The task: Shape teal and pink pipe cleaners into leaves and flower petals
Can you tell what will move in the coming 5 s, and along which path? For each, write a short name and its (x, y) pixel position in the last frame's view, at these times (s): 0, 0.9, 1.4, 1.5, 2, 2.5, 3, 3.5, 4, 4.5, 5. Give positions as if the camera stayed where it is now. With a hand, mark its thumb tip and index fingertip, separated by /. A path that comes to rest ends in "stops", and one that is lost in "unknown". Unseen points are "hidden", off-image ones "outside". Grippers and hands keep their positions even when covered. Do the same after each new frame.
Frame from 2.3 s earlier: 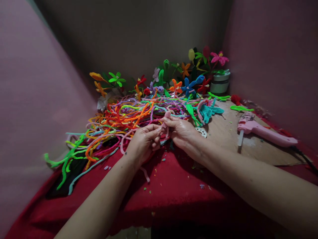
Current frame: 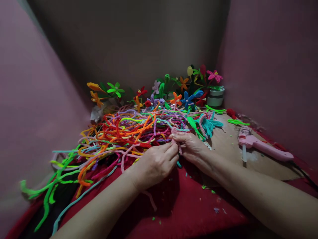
light pink pipe cleaner petal: (174, 135) (178, 129) (176, 132) (175, 133) (173, 137) (172, 137) (171, 137) (171, 137) (170, 140) (171, 142) (174, 138)
left hand: (177, 159)/(178, 158) (179, 137)/(173, 140) (178, 139)/(176, 139) (177, 139)/(175, 140) (177, 145)/(176, 147) (177, 145)/(176, 149) (175, 144)/(173, 147) (172, 140)/(171, 145) (175, 145)/(172, 153) (177, 150)/(176, 150) (180, 143)/(179, 150)
right hand: (171, 137)/(175, 136) (173, 130)/(173, 129) (171, 131)/(172, 130) (171, 132)/(171, 132) (173, 131)/(172, 129) (172, 132)/(170, 129) (172, 135)/(170, 132) (171, 135)/(170, 133) (169, 137)/(167, 135) (171, 134)/(170, 140) (174, 130)/(174, 133)

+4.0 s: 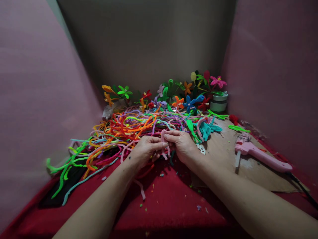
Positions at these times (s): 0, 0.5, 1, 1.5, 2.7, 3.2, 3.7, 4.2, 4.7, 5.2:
left hand: (168, 144)/(165, 151) (169, 148)/(169, 148) (172, 142)/(172, 149) (167, 139)/(169, 144) (167, 143)/(169, 147) (167, 143)/(168, 149) (163, 134)/(162, 141) (160, 139)/(159, 139) (162, 141)/(160, 140) (161, 142)/(162, 136)
right hand: (163, 136)/(162, 134) (164, 133)/(163, 138) (168, 130)/(168, 133) (171, 122)/(167, 132) (166, 139)/(165, 136) (165, 137)/(165, 135) (164, 137)/(161, 132) (164, 139)/(159, 133) (160, 138)/(159, 139) (160, 139)/(161, 139)

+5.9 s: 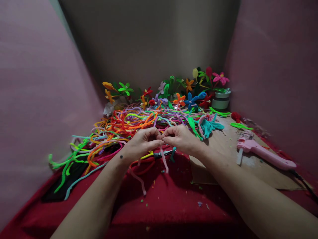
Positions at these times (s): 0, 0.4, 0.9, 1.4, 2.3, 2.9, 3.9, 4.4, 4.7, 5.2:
light pink pipe cleaner petal: (162, 145) (162, 138) (157, 134) (162, 125) (157, 131) (157, 130) (165, 144) (156, 138) (157, 133) (160, 125)
left hand: (164, 142)/(160, 142) (160, 139)/(162, 139) (151, 129)/(156, 130) (160, 132)/(161, 129) (161, 133)/(160, 135) (161, 133)/(162, 137) (159, 142)/(158, 143) (160, 138)/(158, 140) (160, 132)/(158, 127) (165, 130)/(159, 137)
right hand: (164, 140)/(163, 144) (165, 141)/(169, 141) (163, 143)/(166, 141) (163, 129)/(165, 129) (159, 139)/(161, 142) (160, 136)/(161, 140) (161, 144)/(165, 148) (164, 138)/(164, 143) (163, 131)/(164, 136) (164, 134)/(164, 139)

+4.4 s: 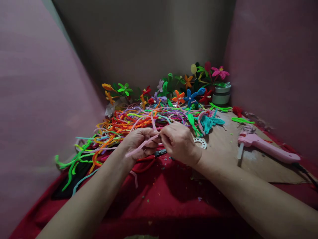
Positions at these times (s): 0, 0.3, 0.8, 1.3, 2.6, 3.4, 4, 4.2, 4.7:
light pink pipe cleaner petal: (155, 135) (155, 130) (158, 123) (156, 123) (156, 146) (161, 144) (164, 145) (163, 144) (162, 143)
left hand: (158, 136)/(156, 138) (158, 130)/(155, 125) (162, 128)/(157, 135) (157, 126)/(156, 131) (160, 132)/(157, 135) stops
right hand: (162, 135)/(162, 141) (160, 128)/(161, 134) (162, 131)/(162, 137) (159, 131)/(160, 134) (158, 138)/(163, 140) (157, 140)/(158, 144) stops

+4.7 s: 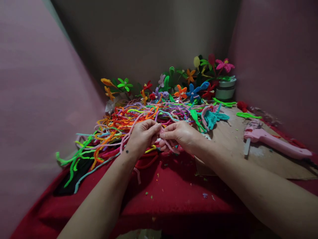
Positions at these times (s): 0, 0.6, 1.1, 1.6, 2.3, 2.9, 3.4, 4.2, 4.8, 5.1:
light pink pipe cleaner petal: (164, 138) (166, 140) (170, 130) (175, 124) (169, 123) (167, 125) (167, 125) (166, 122) stops
left hand: (163, 125)/(159, 132) (165, 126)/(161, 132) (166, 128)/(165, 125) (171, 137)/(178, 134) (165, 127)/(164, 123) (166, 132)/(165, 135) (165, 135)/(169, 133) (165, 127)/(159, 129) (168, 130)/(167, 132) (166, 129)/(163, 130)
right hand: (160, 136)/(161, 140) (160, 137)/(163, 138) (167, 126)/(168, 128) (173, 123)/(175, 122) (168, 125)/(169, 126) (166, 128)/(168, 131) (165, 130)/(167, 132) (165, 128)/(167, 130) (166, 127)/(167, 127) (165, 126)/(164, 128)

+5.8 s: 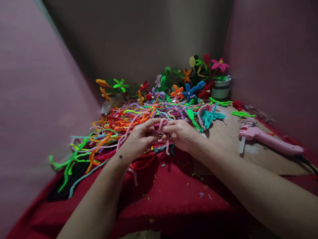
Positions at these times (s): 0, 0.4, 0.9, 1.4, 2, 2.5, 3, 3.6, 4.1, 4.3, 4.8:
light pink pipe cleaner petal: (163, 125) (164, 123) (162, 124) (163, 126) (164, 126) (159, 121) (158, 121) (158, 118) (160, 120) stops
left hand: (161, 138)/(165, 121) (155, 138)/(158, 132) (162, 142)/(162, 139) (162, 130)/(161, 131) (164, 130)/(163, 133) (159, 128)/(158, 128) (160, 129)/(157, 130) (159, 128)/(157, 128) (161, 130)/(159, 130) (162, 130)/(158, 130) (160, 130)/(157, 130)
right hand: (161, 130)/(163, 129) (163, 124)/(164, 125) (161, 120)/(163, 125) (161, 121)/(165, 127) (164, 121)/(165, 125) (159, 132)/(161, 136) (162, 121)/(165, 121) (162, 120)/(163, 123) (162, 126)/(160, 129) (164, 126)/(161, 128) (163, 126)/(162, 131)

